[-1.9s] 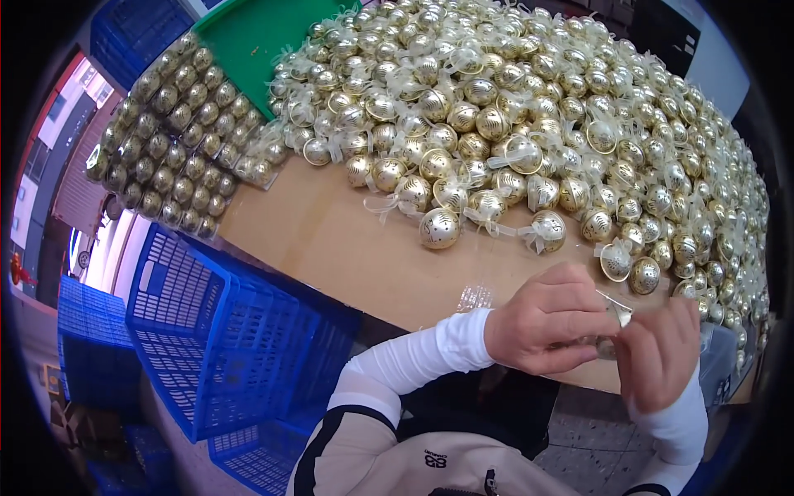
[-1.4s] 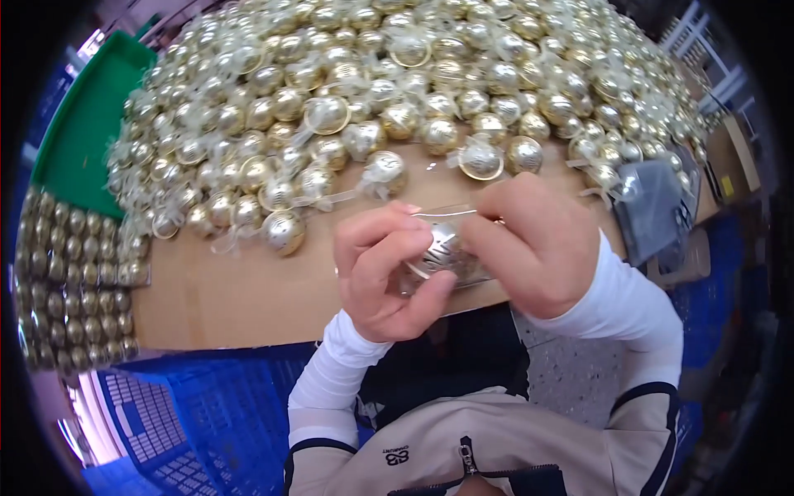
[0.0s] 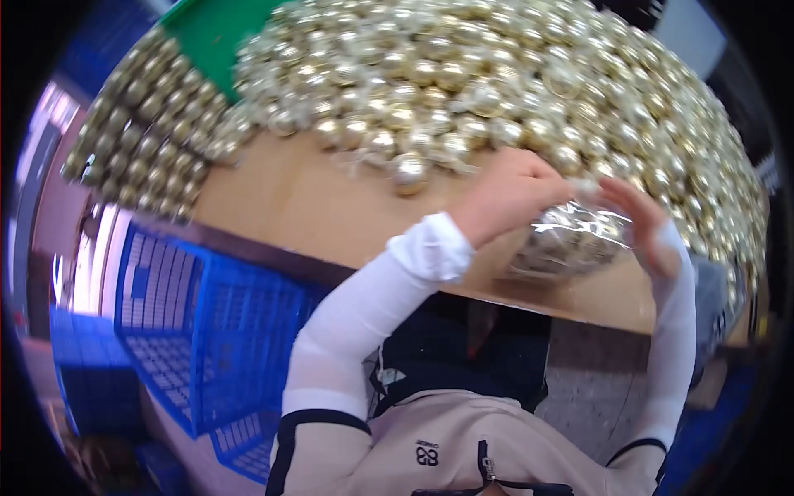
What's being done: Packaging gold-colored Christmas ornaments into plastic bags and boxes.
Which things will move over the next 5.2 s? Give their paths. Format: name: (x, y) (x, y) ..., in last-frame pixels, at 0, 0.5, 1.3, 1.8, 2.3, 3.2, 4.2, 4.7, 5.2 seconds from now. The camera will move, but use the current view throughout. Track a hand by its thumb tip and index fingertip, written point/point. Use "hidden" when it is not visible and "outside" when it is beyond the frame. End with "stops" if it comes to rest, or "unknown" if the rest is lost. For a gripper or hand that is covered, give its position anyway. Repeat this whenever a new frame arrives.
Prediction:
clear plastic box of gold ornaments: (571, 238) (349, 213) (192, 201) (227, 143) (206, 203) stops
clear folding plastic box with black label: hidden hidden hidden (685, 295) (692, 295) (540, 303) (495, 328) (501, 345) (541, 350)
left hand: (562, 194)/(554, 202) (368, 269)/(303, 200) (202, 200)/(201, 182) (252, 142)/(245, 117) (452, 195)/(480, 164) (521, 300)/(514, 304) (486, 308)/(479, 308) (480, 312)/(482, 285) (509, 335)/(520, 298)
right hand: (611, 229)/(589, 187) (408, 287)/(414, 202) (625, 313)/(637, 278) (694, 319)/(728, 323) (719, 308)/(727, 312) (591, 294)/(587, 278) (587, 305)/(639, 265) (552, 344)/(531, 333) (597, 321)/(565, 302)

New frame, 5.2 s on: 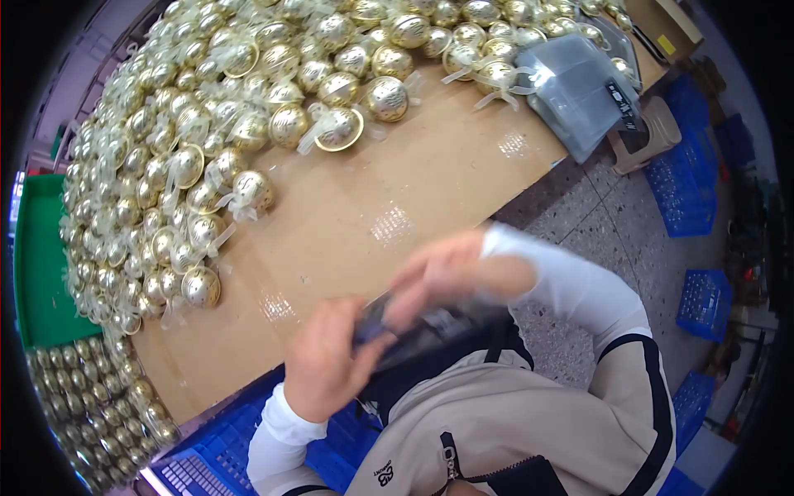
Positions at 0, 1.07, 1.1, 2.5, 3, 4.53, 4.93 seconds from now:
clear folding plastic box with black label: (416, 335) (354, 269) (355, 273) (386, 349) (392, 364) (400, 359) (403, 355)
left hand: (383, 336)/(356, 300) (340, 260)/(293, 225) (334, 261)/(286, 228) (329, 370)/(322, 320) (309, 371)/(346, 351) (384, 358)/(367, 339) (384, 355)/(370, 335)
right hand: (442, 267)/(398, 266) (358, 241)/(351, 190) (360, 242)/(354, 189) (410, 280)/(396, 273) (433, 318)/(424, 301) (395, 304)/(396, 296) (390, 305)/(401, 299)

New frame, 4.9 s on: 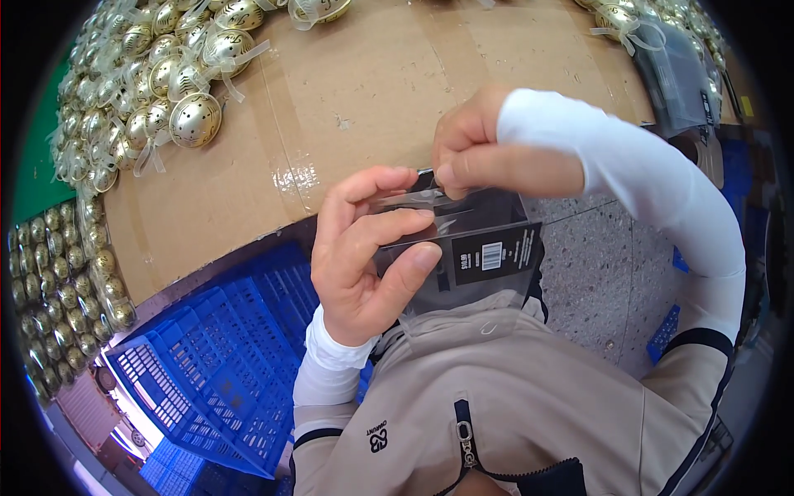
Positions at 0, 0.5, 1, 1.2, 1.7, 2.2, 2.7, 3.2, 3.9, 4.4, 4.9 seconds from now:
clear folding plastic box with black label: (459, 254) (472, 257) (470, 253) (473, 251) (448, 252) (446, 258) (380, 334) (313, 131) (315, 133) (322, 140) (320, 143)
gold bell ornament with ribbon: (320, 6) (320, 6) (320, 6) (320, 6) (320, 6) (320, 6) (320, 6) (328, 8) (530, 59) (523, 49) (379, 125)
left hand: (436, 247)/(426, 212) (430, 248)/(435, 217) (431, 246)/(437, 219) (435, 244)/(442, 219) (395, 169)/(412, 187) (403, 197)/(408, 219) (235, 336)/(258, 257) (289, 223)/(256, 175) (247, 219)/(244, 171) (233, 213)/(224, 168) (233, 209)/(226, 172)
right hand: (462, 181)/(472, 180) (480, 201)/(486, 190) (492, 195)/(481, 180) (479, 205)/(459, 182) (454, 178)/(470, 198) (451, 193)/(470, 206) (505, 343)/(460, 271) (367, 22)/outside (537, 100)/(534, 22) (523, 82)/(520, 17) (415, 158)/(353, 92)

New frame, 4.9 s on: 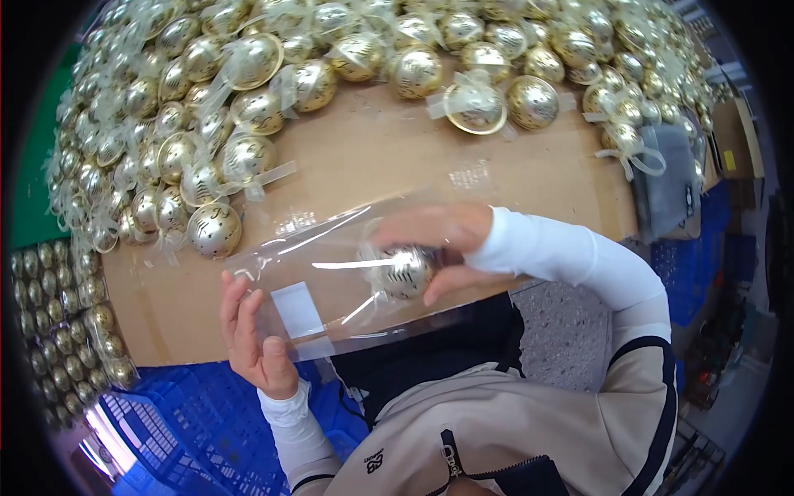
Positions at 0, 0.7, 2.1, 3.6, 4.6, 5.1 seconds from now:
clear folding plastic box with black label: (347, 275) (336, 265) (358, 257) (338, 274) (362, 257) (363, 257)
gold bell ornament with ribbon: (406, 272) (266, 266) (264, 258) (270, 270) (273, 264) (273, 263)
gold bell ornament with ribbon: (213, 229) (213, 229) (524, 181) (318, 307) (301, 314) (301, 313)
gold bell ornament with ribbon: (475, 107) (475, 107) (475, 107) (475, 107) (468, 103) (498, 148)
left hand: (272, 337)/(253, 288) (309, 322)/(282, 284) (283, 308)/(266, 271) (287, 330)/(265, 286) (291, 326)/(262, 277) unknown
right hand: (435, 305)/(384, 239) (359, 276)/(319, 236) (521, 208)/(528, 156) (360, 327)/(306, 277) (495, 126)/(489, 74) (500, 184)/(501, 125)

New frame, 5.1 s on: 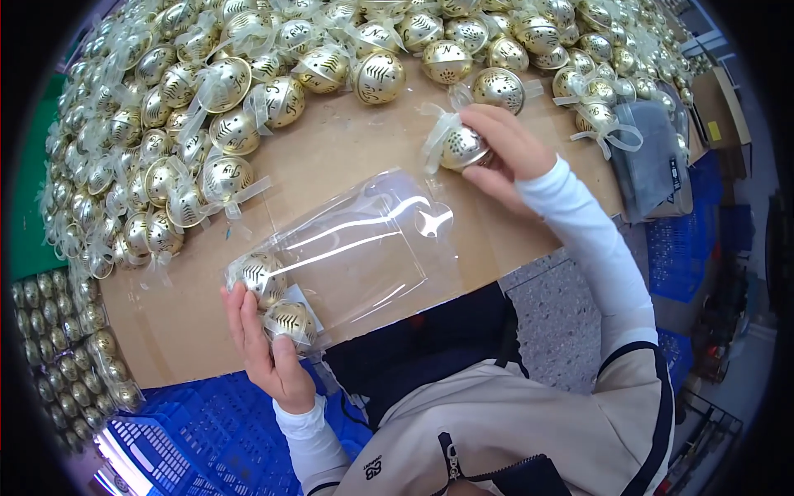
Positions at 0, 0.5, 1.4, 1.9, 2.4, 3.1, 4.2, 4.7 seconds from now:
clear folding plastic box with black label: (342, 265) (342, 266) (340, 262) hidden hidden (334, 260) (335, 258) (335, 250)
gold bell ornament with ribbon: (258, 279) (258, 278) (248, 276) hidden hidden (246, 267) stops
gold bell ornament with ribbon: (460, 144) (411, 241) (301, 246) hidden hidden (303, 241) (301, 251) (302, 244)
gold bell ornament with ribbon: (498, 92) (498, 92) (498, 92) (490, 116) (508, 168) (384, 270) (328, 300) (326, 297)
right hand: (469, 179)/(462, 121) (438, 269)/(393, 215) (370, 250)/(353, 213) (490, 139)/(499, 96) (511, 188)/(511, 135) (421, 280)/(365, 247) (461, 9)/(433, 4) (499, 131)/(494, 66)

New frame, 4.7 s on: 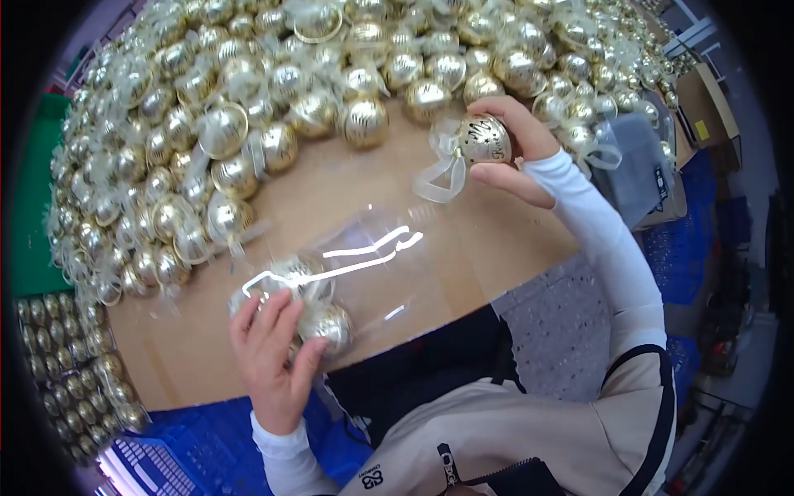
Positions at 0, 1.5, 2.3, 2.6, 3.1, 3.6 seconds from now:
clear folding plastic box with black label: (333, 285) (345, 289) (330, 310) (340, 300) (345, 288) (342, 285)
gold bell ornament with ribbon: (325, 329) (343, 326) (322, 340) (330, 334) (341, 331) (335, 329)
gold bell ornament with ribbon: (484, 140) (371, 251) (344, 258) (353, 249) (352, 254) (347, 251)
left hand: (322, 343)/(297, 308) (357, 341)/(350, 286) (318, 295)/(327, 254) (329, 301)/(333, 257) (331, 317)/(332, 263) (331, 314)/(327, 261)
right hand: (480, 167)/(473, 105) (397, 283)/(358, 230) (415, 281)/(387, 268) (406, 290)/(352, 304) (525, 135)/(509, 117) (526, 93)/(520, 48)

